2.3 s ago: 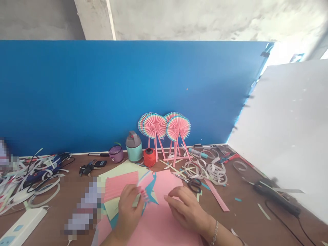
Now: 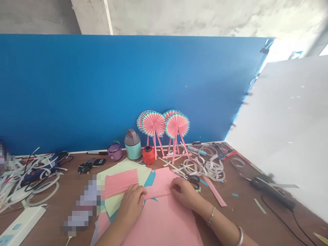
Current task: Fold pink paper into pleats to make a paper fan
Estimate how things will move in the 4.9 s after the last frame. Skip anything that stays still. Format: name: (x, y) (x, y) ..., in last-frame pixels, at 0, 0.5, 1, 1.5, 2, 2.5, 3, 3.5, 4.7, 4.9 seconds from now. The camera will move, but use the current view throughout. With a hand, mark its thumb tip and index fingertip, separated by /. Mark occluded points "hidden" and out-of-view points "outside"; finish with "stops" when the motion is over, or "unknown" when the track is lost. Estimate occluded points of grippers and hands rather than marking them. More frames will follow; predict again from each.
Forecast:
pleated pink paper with blue trim: (158, 193) (159, 193) (157, 193) (153, 180) (139, 185) (159, 192) (160, 195) (160, 194) stops
left hand: (140, 195)/(146, 198) (141, 200)/(159, 195) (131, 199)/(144, 202) (144, 195)/(151, 194) (142, 192)/(146, 196) (149, 199)/(157, 193) (150, 199)/(155, 200) (145, 196)/(151, 198) (141, 193)/(145, 196) (140, 195)/(151, 191)
right hand: (177, 190)/(173, 192) (173, 192)/(164, 194) (176, 193)/(171, 197) (175, 190)/(167, 190) (169, 203)/(159, 201) (169, 197)/(162, 199) (176, 198)/(171, 199) (175, 191)/(169, 194) (176, 189)/(173, 192) (176, 188)/(171, 188)

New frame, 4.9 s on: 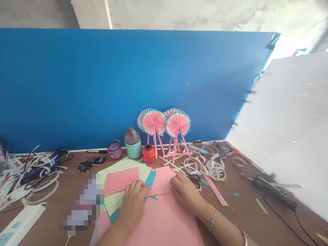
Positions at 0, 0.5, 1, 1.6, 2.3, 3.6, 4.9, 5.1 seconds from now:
pleated pink paper with blue trim: (159, 191) (159, 192) (156, 187) (155, 181) (159, 197) (150, 187) (159, 196) (159, 196)
left hand: (140, 194)/(151, 191) (139, 196)/(152, 195) (128, 189)/(136, 185) (138, 185)/(135, 173) (143, 186)/(143, 181) (155, 194)/(157, 199) (148, 200)/(153, 204) (148, 198)/(154, 204)
right hand: (176, 188)/(171, 187) (175, 194)/(166, 196) (178, 191)/(167, 190) (175, 185)/(169, 183) (170, 203)/(167, 192) (165, 205)/(158, 203) (174, 196)/(167, 197) (175, 192)/(166, 195)

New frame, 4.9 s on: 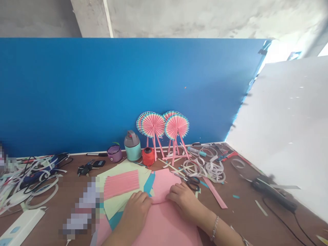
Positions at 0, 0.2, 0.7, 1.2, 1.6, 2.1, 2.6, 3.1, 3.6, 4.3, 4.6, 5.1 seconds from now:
pleated pink paper with blue trim: (159, 199) (159, 199) (160, 197) (160, 197) (160, 196) (160, 197) (157, 186) (171, 171) (154, 185) (155, 188) (152, 193) (155, 206)
left hand: (147, 203)/(153, 207) (147, 200)/(154, 207) (145, 197)/(150, 202) (143, 198)/(147, 203) (142, 203)/(159, 195) (136, 202)/(151, 201) (128, 193)/(134, 199) (150, 207)/(152, 197) (155, 178)/(155, 174) (153, 182)/(155, 180) (150, 176)/(155, 178) (163, 188)/(163, 201)
right hand: (173, 198)/(166, 200) (174, 195)/(166, 198) (174, 191)/(171, 196) (175, 192)/(172, 194) (173, 191)/(168, 191) (181, 198)/(170, 199) (176, 190)/(168, 190) (188, 175)/(181, 172) (172, 192)/(167, 191) (158, 192)/(165, 198) (158, 191)/(164, 197) (162, 191)/(161, 179)

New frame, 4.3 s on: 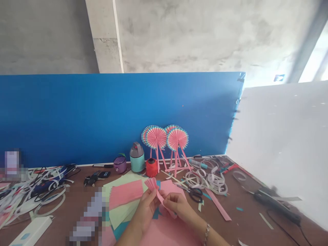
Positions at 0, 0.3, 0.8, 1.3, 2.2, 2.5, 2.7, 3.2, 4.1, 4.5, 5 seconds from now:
pleated pink paper with blue trim: (159, 196) (156, 202) (159, 215) (159, 215) (158, 218) (157, 219) (157, 220) (157, 221) (159, 214) (157, 212) (155, 213)
left hand: (157, 189)/(159, 188) (154, 184)/(159, 187) (167, 196)/(167, 210) (168, 199)/(168, 211) (167, 198)/(169, 210) (168, 197)/(168, 212) (170, 199)/(167, 211) (170, 199)/(167, 213) (169, 203)/(168, 207) (166, 206)/(163, 208) (167, 206)/(163, 212)
right hand: (162, 199)/(168, 208) (162, 200)/(167, 207) (166, 199)/(165, 189) (169, 198)/(166, 192) (167, 198)/(167, 198) (168, 196)/(166, 197) (167, 196)/(166, 195) (168, 195)/(167, 194) (169, 193)/(170, 192) (172, 199)/(170, 197) (168, 200)/(167, 197)

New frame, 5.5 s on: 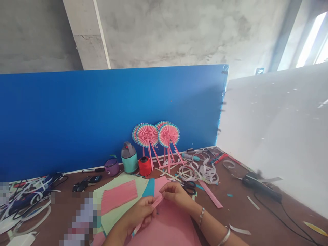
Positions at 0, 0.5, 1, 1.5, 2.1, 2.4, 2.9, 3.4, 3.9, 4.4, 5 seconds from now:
pleated pink paper with blue trim: (148, 213) (148, 213) (148, 213) (150, 210) (156, 205) (157, 195) (160, 200) (157, 202) (157, 203) (157, 203) (154, 193)
left hand: (160, 206)/(158, 209) (159, 200)/(157, 209) (161, 200)/(156, 210) (162, 198)/(157, 209) (159, 206)/(160, 208) (153, 200)/(154, 191) (152, 200)/(154, 198) (150, 202)/(154, 204) (150, 203)/(152, 206) (150, 200)/(152, 196) (149, 194)/(145, 178)
right hand: (162, 195)/(160, 194) (162, 196)/(160, 194) (161, 196)/(160, 195) (162, 199)/(160, 196) (167, 191)/(164, 189) (170, 184)/(168, 183) (174, 193)/(170, 193) (167, 200)/(160, 198) (167, 201)/(161, 203) (167, 203)/(161, 204) (167, 195)/(163, 197)

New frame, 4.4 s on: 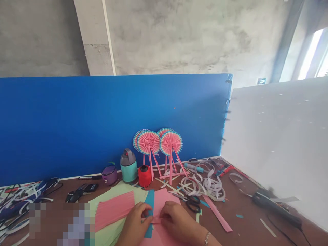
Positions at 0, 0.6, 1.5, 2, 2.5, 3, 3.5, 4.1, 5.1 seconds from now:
pleated pink paper with blue trim: (156, 220) (153, 207) (147, 218) (152, 215) (152, 207) (152, 203) (152, 202) (157, 206) (160, 211)
left hand: (148, 216)/(151, 211) (148, 209)/(144, 189) (152, 205)/(153, 205) (152, 207)/(153, 205) (148, 201)/(149, 200) (146, 200)/(145, 199) (143, 197)/(146, 195) (155, 204)/(158, 202) (160, 208)/(162, 209)
right hand: (168, 220)/(161, 221) (168, 211)/(163, 213) (169, 206)/(165, 187) (159, 212)/(154, 202) (158, 215)/(155, 213) (163, 212)/(159, 204) (166, 209)/(162, 207) (162, 210)/(156, 202) (162, 210)/(157, 212)

